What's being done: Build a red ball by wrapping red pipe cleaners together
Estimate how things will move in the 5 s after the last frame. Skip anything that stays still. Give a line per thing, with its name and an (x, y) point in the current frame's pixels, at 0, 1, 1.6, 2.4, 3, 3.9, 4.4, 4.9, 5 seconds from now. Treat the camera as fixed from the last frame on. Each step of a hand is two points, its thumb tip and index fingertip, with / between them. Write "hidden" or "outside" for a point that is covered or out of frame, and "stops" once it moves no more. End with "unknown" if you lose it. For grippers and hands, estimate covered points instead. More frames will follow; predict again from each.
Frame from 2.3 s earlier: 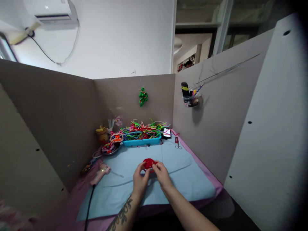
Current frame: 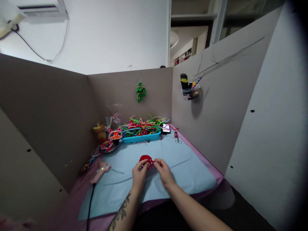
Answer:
right hand: (155, 162)/(154, 162) (157, 161)/(156, 162) (155, 163)/(156, 161) (154, 163)/(153, 162) (153, 162)/(150, 166) (149, 167)/(149, 161) (152, 164)/(152, 162) (155, 163)/(154, 162) (155, 164)/(153, 163)

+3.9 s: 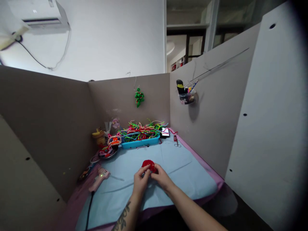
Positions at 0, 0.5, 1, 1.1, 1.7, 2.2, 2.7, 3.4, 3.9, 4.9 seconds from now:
right hand: (148, 173)/(148, 167) (152, 169)/(151, 167) (155, 168)/(154, 168) (154, 169)/(153, 169) (156, 167)/(156, 170) (156, 166)/(155, 169) (156, 165)/(155, 166) (154, 168)/(153, 168) (153, 168)/(152, 169) (155, 165)/(151, 164)

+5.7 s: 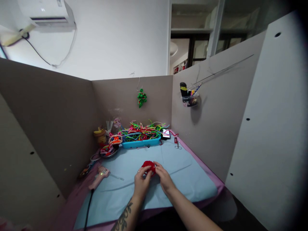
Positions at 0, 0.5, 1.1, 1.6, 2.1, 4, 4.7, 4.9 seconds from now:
red pipe cleaner ball: (149, 167) (148, 167) (148, 167) (148, 167) (149, 166) (151, 172) (151, 173) (153, 169)
left hand: (151, 171)/(151, 167) (150, 171)/(150, 167) (151, 171)/(151, 168) (151, 171)/(151, 168) (151, 171)/(152, 168) (144, 168)/(143, 163) (143, 167)/(142, 163) (147, 168)/(146, 162)
right hand: (155, 167)/(151, 169) (153, 169)/(149, 166) (153, 171)/(150, 167) (154, 170)/(151, 171) (153, 169)/(152, 171) (161, 165)/(158, 167) (155, 169)/(157, 166) (159, 166)/(161, 164)

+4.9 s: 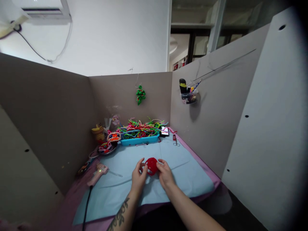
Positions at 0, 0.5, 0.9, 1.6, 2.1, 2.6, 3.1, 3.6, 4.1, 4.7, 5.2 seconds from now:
red pipe cleaner ball: (152, 166) (151, 164) (149, 163) (149, 164) (148, 164) (144, 163) (143, 165) (144, 167) stops
left hand: (146, 165)/(144, 159) (148, 166)/(143, 157) (143, 163)/(137, 156) (148, 166)/(146, 160) (147, 167)/(147, 163) (143, 166)/(143, 161) (143, 169)/(143, 163) (143, 169)/(144, 164) stops
right hand: (157, 163)/(159, 161) (158, 163)/(159, 161) (154, 165)/(155, 162) (154, 165)/(156, 162) (153, 167)/(155, 163) (155, 160)/(156, 158) (141, 137)/(140, 136) (137, 136)/(136, 138) (141, 134)/(143, 133) (140, 136)/(143, 133) (145, 128)/(145, 127)

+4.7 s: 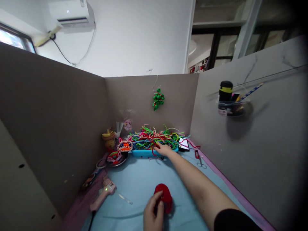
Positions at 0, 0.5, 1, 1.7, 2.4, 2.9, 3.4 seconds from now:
red pipe cleaner: hidden hidden hidden (152, 143) (166, 119) (155, 130) hidden
right hand: (154, 147)/(158, 143) (162, 138)/(160, 136) (158, 141)/(158, 141) (153, 146)/(154, 146) (164, 128)/(164, 131) (157, 140)/(155, 139) (156, 146)/(154, 143)

